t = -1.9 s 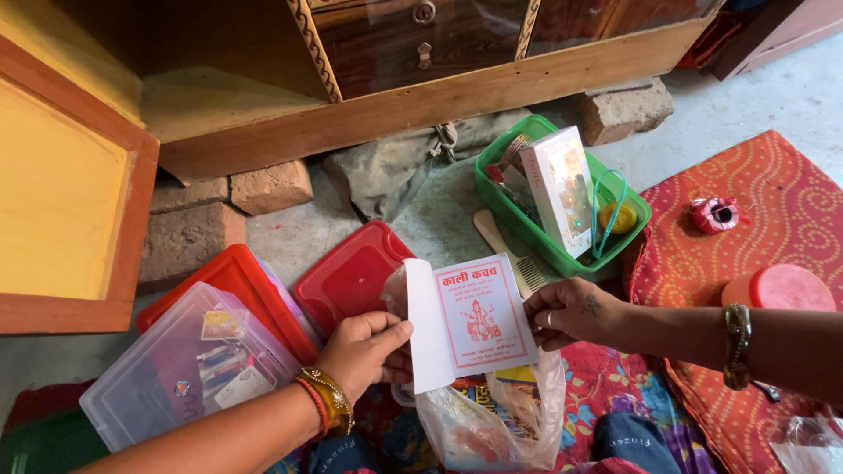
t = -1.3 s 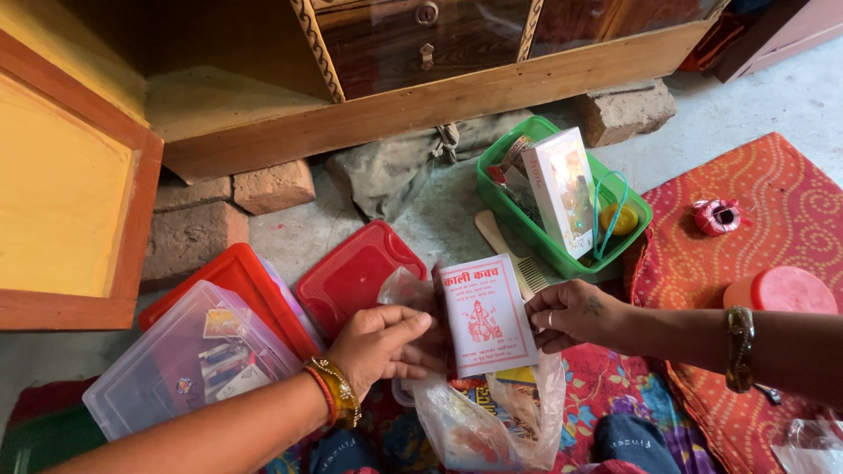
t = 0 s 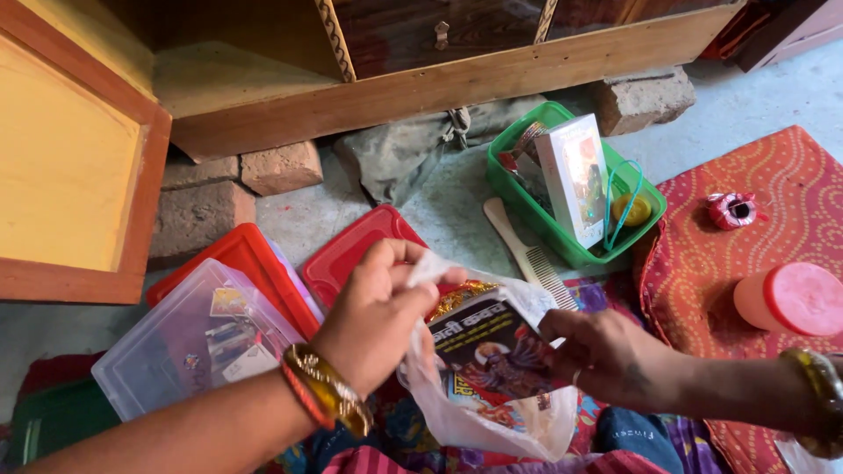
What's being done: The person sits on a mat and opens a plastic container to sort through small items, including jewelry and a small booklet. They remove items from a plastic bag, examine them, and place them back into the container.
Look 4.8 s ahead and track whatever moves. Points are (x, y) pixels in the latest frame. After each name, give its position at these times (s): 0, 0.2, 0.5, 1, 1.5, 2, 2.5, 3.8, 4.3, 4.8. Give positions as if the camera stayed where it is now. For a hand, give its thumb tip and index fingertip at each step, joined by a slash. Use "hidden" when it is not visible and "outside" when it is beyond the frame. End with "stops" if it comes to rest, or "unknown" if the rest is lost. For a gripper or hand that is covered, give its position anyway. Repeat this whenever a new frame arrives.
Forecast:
translucent white plastic bag: (485, 375) (492, 363) (496, 366) (496, 363) (506, 368) (506, 373) (503, 371) (510, 366) (508, 360) (505, 351)
left hand: (431, 286)/(430, 269) (464, 325)/(458, 284) (461, 356)/(451, 298) (442, 369)/(433, 284) (459, 391)/(454, 301) (467, 393)/(464, 305) (457, 396)/(457, 312) (460, 373)/(467, 316) (449, 344)/(449, 294) (452, 327)/(434, 250)
right hand: (563, 366)/(546, 353) (538, 412)/(499, 391) (518, 391)/(504, 375) (523, 385)/(494, 365) (543, 417)/(538, 408) (545, 420)/(507, 328) (549, 360)/(527, 315) (562, 320)/(514, 310) (546, 395)/(517, 302) (556, 415)/(507, 289)

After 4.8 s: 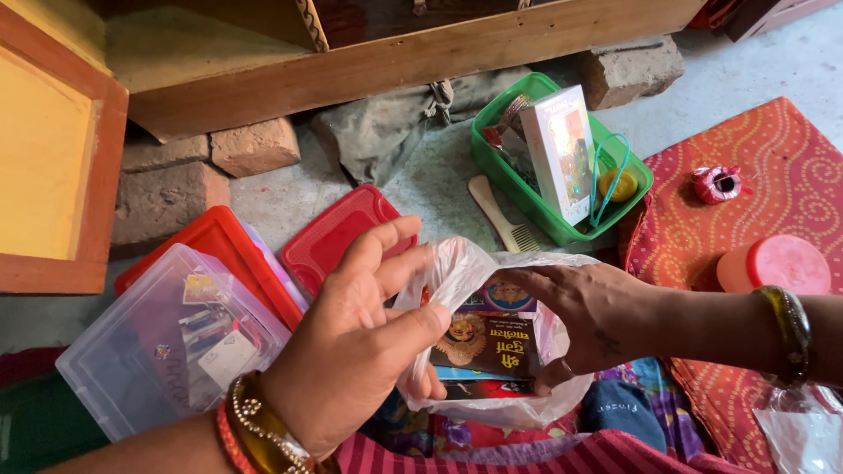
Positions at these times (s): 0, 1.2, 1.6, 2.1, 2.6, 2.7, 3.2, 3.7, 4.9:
translucent white plastic bag: (494, 332) (499, 342) (498, 342) (493, 343) (499, 340) (502, 340) stops
brown booklet with yellow title: (483, 344) (503, 318) hidden hidden hidden hidden hidden hidden hidden
blue booklet with yellow title: (464, 374) (464, 374) (464, 374) (464, 374) (490, 343) hidden hidden hidden hidden
red and black booklet: (485, 390) (485, 390) (485, 390) (485, 390) (485, 390) (485, 390) (494, 364) hidden (497, 300)
left hand: (437, 309)/(418, 228) (445, 350)/(433, 268) (446, 350)/(436, 271) (446, 351)/(437, 271) (448, 354)/(441, 270) (449, 354)/(441, 270) (450, 360)/(446, 274) (456, 388)/(449, 286) (458, 387)/(455, 290)
right hand: (545, 392)/(495, 267) (540, 347)/(516, 319) (540, 323)/(491, 282) (545, 394)/(485, 294) (551, 374)/(487, 299) (551, 346)/(509, 295) (534, 399)/(505, 313) (532, 323)/(524, 301) (520, 409)/(504, 386)

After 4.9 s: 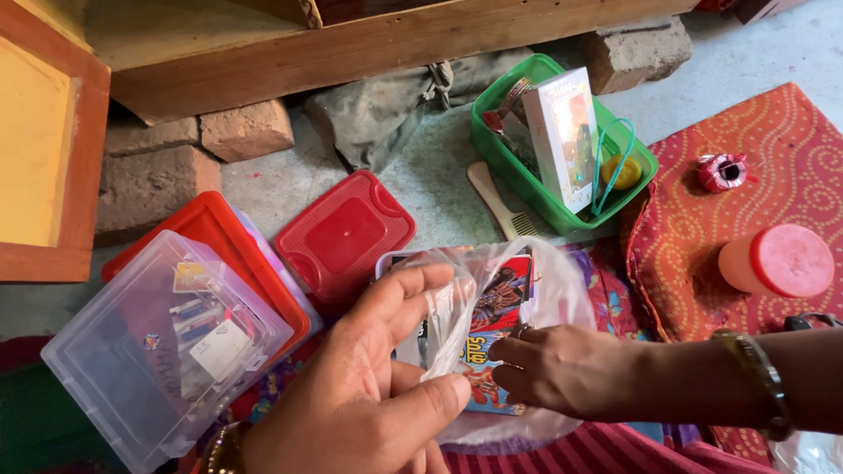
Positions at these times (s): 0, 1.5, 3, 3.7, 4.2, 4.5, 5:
translucent white plastic bag: (507, 342) (489, 345) (488, 347) (480, 357) (477, 357) (478, 345) (509, 344)
blue-purple booklet with deity picture: hidden hidden hidden hidden hidden (457, 353) (479, 358)
red and black booklet: (501, 295) hidden (474, 369) (480, 412) stops
left hand: (459, 387)/(456, 284) (434, 379)/(447, 272) (429, 362)/(440, 252) (421, 370)/(430, 261) (421, 373)/(434, 259) (425, 367)/(434, 257) (430, 391)/(439, 270)
right hand: (519, 403)/(504, 379) (514, 334)/(494, 337) (512, 363)/(490, 321) (502, 352)/(494, 325) (515, 361)/(483, 277) (542, 407)/(509, 388) (595, 403)/(621, 369)

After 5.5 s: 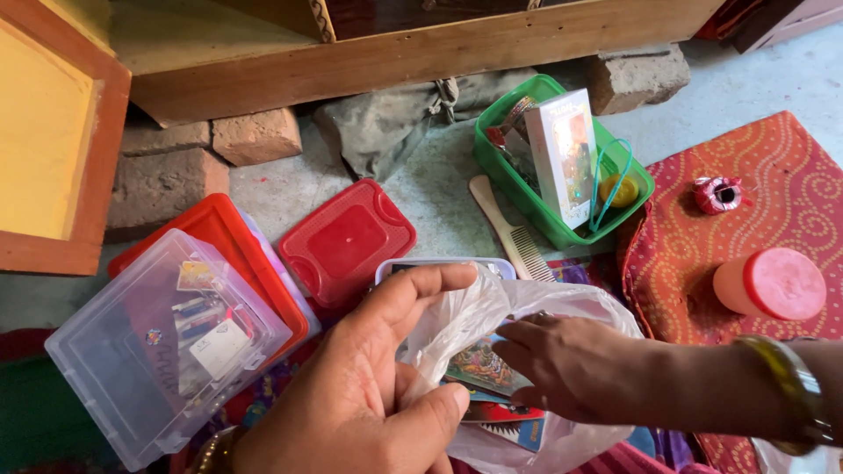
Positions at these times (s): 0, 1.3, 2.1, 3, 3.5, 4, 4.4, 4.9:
translucent white plastic bag: (520, 369) (511, 369) (502, 365) (516, 360) (536, 325) (517, 335) (493, 328) (470, 322)
purple booklet with green title: hidden hidden (496, 356) (486, 358) (499, 323) (518, 297) (501, 312) (459, 336)
red cloth with gold tinsel: hidden hidden hidden hidden hidden (487, 261) (480, 269) (474, 275)
left hand: (456, 405)/(468, 283) (453, 400)/(460, 285) (448, 387)/(463, 279) (416, 360)/(439, 265) (348, 316)/(327, 316) (394, 393)/(402, 240) (387, 405)/(377, 226) (360, 389)/(351, 218)
right hand: (526, 405)/(500, 341) (544, 377)/(507, 354) (556, 322)/(503, 291) (598, 415)/(605, 377) (735, 360)/(726, 326) (658, 427)/(593, 361) (454, 287)/(441, 281) (493, 244)/(462, 256)

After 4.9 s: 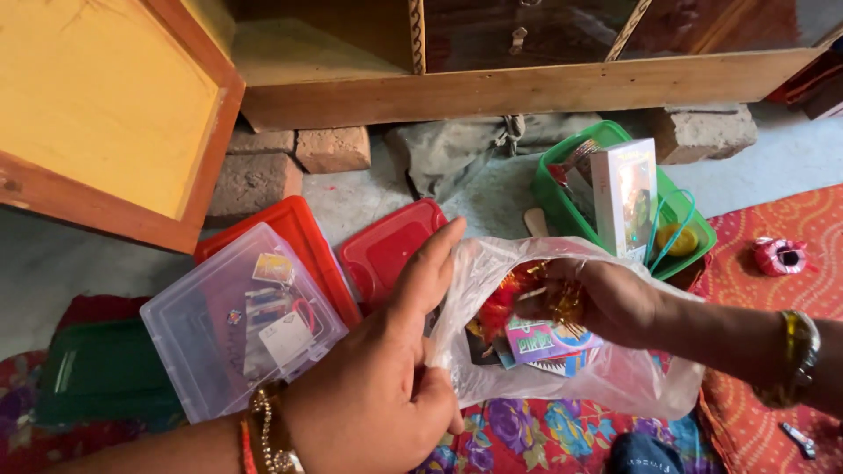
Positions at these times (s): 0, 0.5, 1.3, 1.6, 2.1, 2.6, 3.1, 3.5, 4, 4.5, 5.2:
translucent white plastic bag: (547, 329) (554, 328) (563, 324) (573, 322) (552, 322) (567, 324) (638, 297) (592, 330) (564, 332) (535, 329) (537, 333)
purple booklet with green title: (543, 337) (535, 331) (545, 319) (539, 316) (533, 326) hidden hidden hidden hidden hidden hidden
red cloth with gold tinsel: (524, 296) (524, 304) (503, 314) (521, 318) (559, 319) (591, 330) (657, 279) hidden hidden hidden hidden
left hand: (435, 378)/(446, 224) (444, 378)/(467, 231) (448, 388)/(481, 243) (450, 394)/(484, 249) (431, 394)/(482, 311) (475, 413)/(487, 390) (478, 207)/(468, 265) (667, 270)/(670, 253) (610, 306)/(587, 263) (564, 288)/(531, 285) (573, 278)/(548, 282)
right hand: (547, 269)/(514, 277) (551, 332)/(551, 319) (547, 310)/(511, 277) (563, 295)/(527, 257) (660, 423)/(634, 342) (725, 368)/(721, 333) outside (617, 347)/(600, 261) (608, 278)/(588, 279) (614, 245)/(584, 253) (602, 237)/(579, 257)

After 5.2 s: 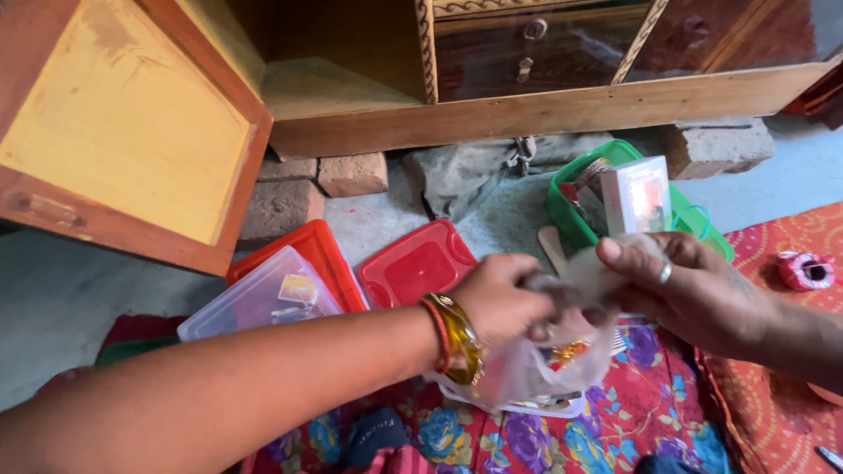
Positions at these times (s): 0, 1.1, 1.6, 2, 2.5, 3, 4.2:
translucent white plastic bag: (540, 353) (518, 344) (515, 349) (531, 362) (532, 354) (516, 354) (517, 353)
left hand: (574, 300)/(551, 304) (466, 264)/(453, 269) (447, 287)/(436, 288) (529, 381)/(512, 321) (494, 369)/(508, 358) (501, 338)/(478, 301) (464, 381)/(501, 357)
right hand: (600, 261)/(581, 280) (621, 412)/(611, 405) (627, 418)/(623, 412) (567, 395)/(534, 337) (561, 400)/(523, 359) (546, 338)/(535, 289) (563, 399)/(543, 368)

